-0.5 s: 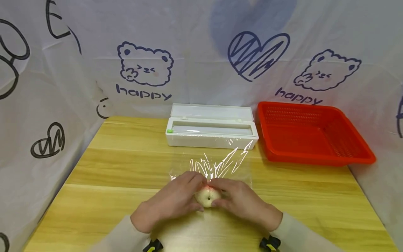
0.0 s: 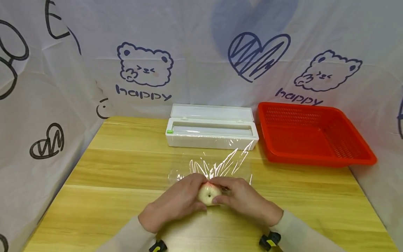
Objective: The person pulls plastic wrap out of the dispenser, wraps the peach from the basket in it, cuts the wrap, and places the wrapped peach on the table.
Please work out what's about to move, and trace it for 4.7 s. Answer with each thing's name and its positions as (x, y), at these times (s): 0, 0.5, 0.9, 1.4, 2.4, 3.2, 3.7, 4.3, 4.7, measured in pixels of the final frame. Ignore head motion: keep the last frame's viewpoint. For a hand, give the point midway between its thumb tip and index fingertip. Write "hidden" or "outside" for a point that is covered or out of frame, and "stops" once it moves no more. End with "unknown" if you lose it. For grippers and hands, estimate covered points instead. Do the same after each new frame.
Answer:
pink and cream peach: (209, 193) (208, 188) (207, 185) (208, 182) (209, 177) (211, 176) (212, 171) (209, 167) (211, 162)
clear plastic wrap sheet: (213, 166) (212, 162) (212, 161) (212, 159) (211, 161) (212, 155) (212, 153) (212, 149) (212, 146)
left hand: (206, 192) (205, 185) (207, 181) (206, 178) (179, 168) (211, 173) (211, 169) (206, 164) (207, 159)
right hand: (208, 187) (212, 177) (210, 184) (208, 179) (210, 172) (211, 169) (215, 164) (209, 167) (210, 162)

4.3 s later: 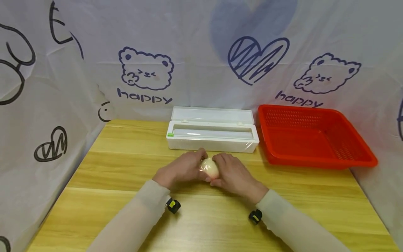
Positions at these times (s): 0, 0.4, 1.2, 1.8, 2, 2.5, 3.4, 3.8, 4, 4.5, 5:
pink and cream peach: (210, 169) (212, 165) (212, 159) (211, 156) (210, 155) (210, 155) (210, 156) (210, 157) (210, 158) (210, 160) (210, 164)
clear plastic wrap sheet: (212, 151) (213, 148) (212, 146) (211, 145) (211, 145) (207, 147) (201, 150) (200, 151) (200, 152) stops
left hand: (207, 166) (207, 162) (209, 159) (208, 156) (207, 154) (198, 153) (173, 144) (174, 135) stops
right hand: (210, 169) (211, 164) (213, 157) (212, 153) (212, 152) (213, 152) (212, 155) (210, 155) (209, 156) (208, 158) (207, 160)

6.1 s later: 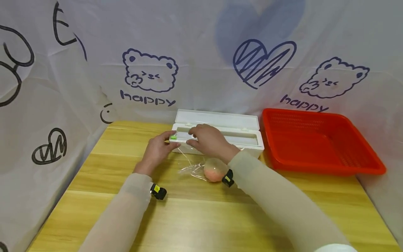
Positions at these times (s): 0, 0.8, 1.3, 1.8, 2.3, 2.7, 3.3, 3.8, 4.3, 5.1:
pink and cream peach: (215, 169) (215, 169) (215, 169) (215, 169) (215, 169) (215, 169) (214, 169) (214, 168) (212, 176) (212, 181)
clear plastic wrap sheet: (202, 164) (202, 164) (202, 164) (202, 164) (202, 164) (202, 164) (207, 163) (205, 165) (208, 176) (208, 180)
green sliding cutter: (173, 138) (179, 139) (182, 140) hidden hidden hidden (260, 145) stops
left hand: (178, 136) (177, 136) (177, 136) (178, 137) (177, 137) (177, 137) (177, 136) (176, 137) (175, 142) (168, 144)
right hand: (188, 138) (176, 137) (183, 138) (216, 142) (250, 143) unknown

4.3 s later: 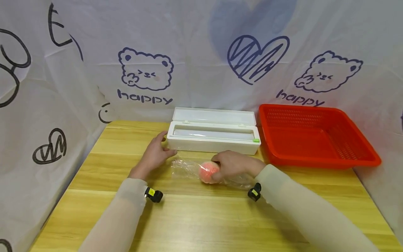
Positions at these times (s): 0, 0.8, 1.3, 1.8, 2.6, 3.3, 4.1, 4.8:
pink and cream peach: (210, 172) (209, 177) (210, 177) (209, 173) (207, 172) (197, 172) stops
clear plastic wrap sheet: (204, 172) (204, 175) (218, 178) (219, 176) (218, 173) (215, 172) stops
left hand: (173, 140) (165, 142) (207, 173) (208, 172) (206, 168) (196, 168) (197, 171) (197, 173)
right hand: (211, 172) (212, 174) (211, 174) (210, 159) (215, 158) (237, 169) (235, 161) (233, 163)

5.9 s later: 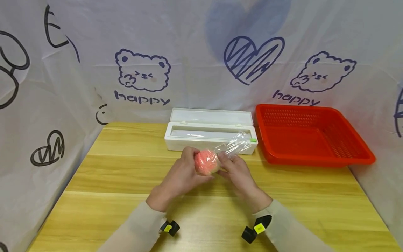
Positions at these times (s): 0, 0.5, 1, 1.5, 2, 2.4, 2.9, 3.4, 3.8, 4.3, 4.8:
pink and cream peach: (207, 162) (215, 167) (215, 171) (219, 175) (220, 177) (220, 174) (212, 161) (215, 162) (218, 163) stops
clear plastic wrap sheet: (220, 152) (225, 154) (226, 161) (226, 166) (224, 176) (224, 174) (216, 161) (216, 162) (218, 163) stops
left hand: (204, 164) (212, 167) (215, 171) (217, 174) (218, 176) (217, 172) (210, 160) (215, 159) (217, 163) stops
right hand: (216, 151) (222, 146) (225, 143) (221, 147) (213, 156) (211, 161) (226, 143) (221, 152) (222, 147) (221, 145) (219, 150)

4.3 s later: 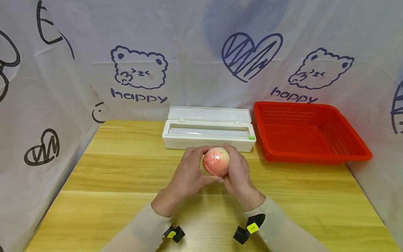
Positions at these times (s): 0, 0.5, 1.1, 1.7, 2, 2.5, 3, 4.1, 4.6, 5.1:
pink and cream peach: (217, 162) (217, 163) (215, 158) (214, 159) (212, 158) (205, 152) (189, 149) (187, 154) (188, 154) (192, 157)
clear plastic wrap sheet: (217, 162) (217, 163) (215, 158) (215, 159) (213, 157) (213, 156) (209, 147) (208, 151) (208, 150) (210, 154)
left hand: (215, 162) (218, 162) (218, 157) (216, 158) (216, 157) (207, 150) (192, 143) (189, 144) (188, 146) (193, 149)
right hand: (219, 143) (217, 148) (216, 143) (216, 143) (214, 141) (218, 132) (230, 148) (232, 150) (235, 143) (229, 145)

